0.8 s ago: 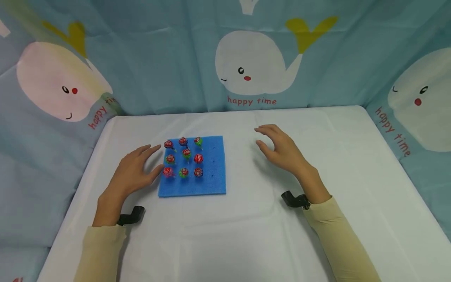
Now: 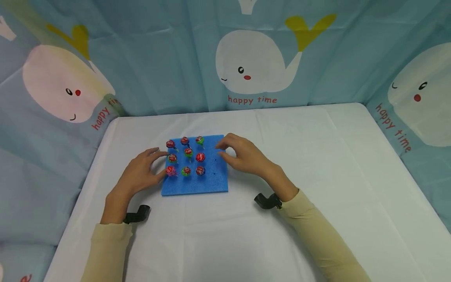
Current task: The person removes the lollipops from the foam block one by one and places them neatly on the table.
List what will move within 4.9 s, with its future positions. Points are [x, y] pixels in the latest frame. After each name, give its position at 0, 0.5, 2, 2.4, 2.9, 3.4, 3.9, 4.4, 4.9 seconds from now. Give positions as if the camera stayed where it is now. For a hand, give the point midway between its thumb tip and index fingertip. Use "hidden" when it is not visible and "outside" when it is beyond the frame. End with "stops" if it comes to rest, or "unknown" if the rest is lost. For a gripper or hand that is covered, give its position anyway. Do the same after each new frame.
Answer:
red lollipop: [201, 157] [201, 157] [201, 153] [201, 150] [199, 154] [198, 153] [199, 148] [207, 143] [222, 143]
right hand: [214, 152] [200, 156] [195, 156] [195, 153] [193, 158] [192, 156] [193, 151] [201, 145] [216, 146]

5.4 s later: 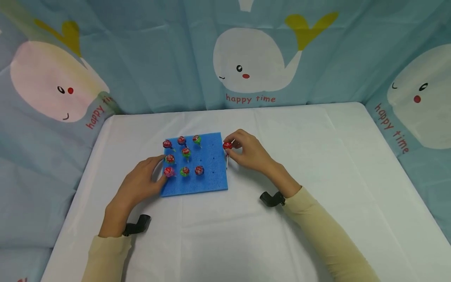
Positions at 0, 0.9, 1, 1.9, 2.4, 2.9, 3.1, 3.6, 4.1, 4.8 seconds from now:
right hand: [221, 147] [224, 147] [223, 147] [222, 146] [219, 145] [213, 147] [208, 151] [199, 166] [193, 176] [192, 177]

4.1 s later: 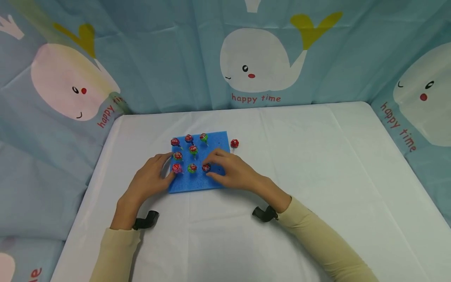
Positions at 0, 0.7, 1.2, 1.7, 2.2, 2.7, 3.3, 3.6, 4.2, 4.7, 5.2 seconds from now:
purple lollipop: [206, 168] [205, 169] [206, 166] [212, 161] [226, 158] [237, 152] [244, 146] [245, 143] [242, 141] stops
right hand: [201, 172] [199, 174] [199, 170] [207, 166] [220, 160] [231, 154] [239, 148] [239, 145] [237, 143] stops

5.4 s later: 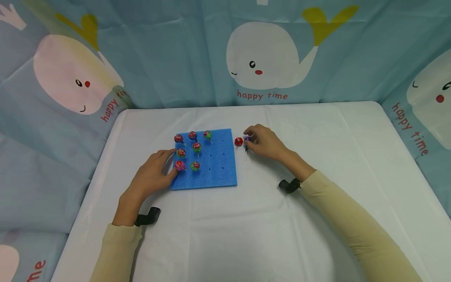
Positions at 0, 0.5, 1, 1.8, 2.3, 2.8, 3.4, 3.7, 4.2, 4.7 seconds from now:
right hand: [241, 139] [239, 135] [233, 132] [210, 130] [202, 133] [200, 135] [200, 136] [201, 137] [201, 132] [204, 131]

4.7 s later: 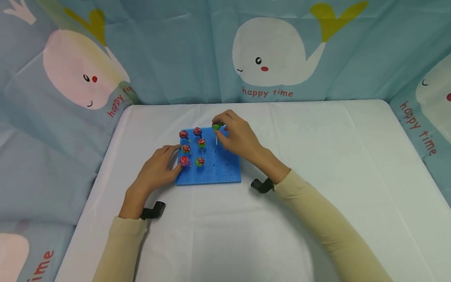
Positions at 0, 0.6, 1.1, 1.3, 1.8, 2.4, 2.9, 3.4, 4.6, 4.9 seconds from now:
green lollipop: [216, 126] [234, 123] [243, 125] [247, 126] [258, 130] [260, 136] stops
right hand: [209, 127] [228, 124] [237, 125] [242, 126] [251, 131] [254, 136] [256, 136] [254, 135] [245, 136] [237, 137]

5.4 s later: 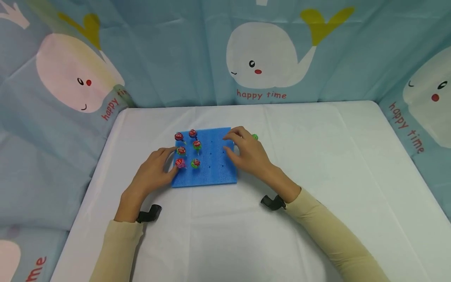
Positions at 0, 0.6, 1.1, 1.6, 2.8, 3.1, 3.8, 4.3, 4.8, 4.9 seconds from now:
green lollipop: [195, 164] [195, 164] [195, 164] [194, 165] [195, 164] [196, 161] [211, 148] [226, 145] [243, 139] [246, 139]
right hand: [220, 145] [200, 155] [190, 164] [186, 169] [187, 167] [188, 164] [204, 152] [219, 148] [238, 140] [241, 140]

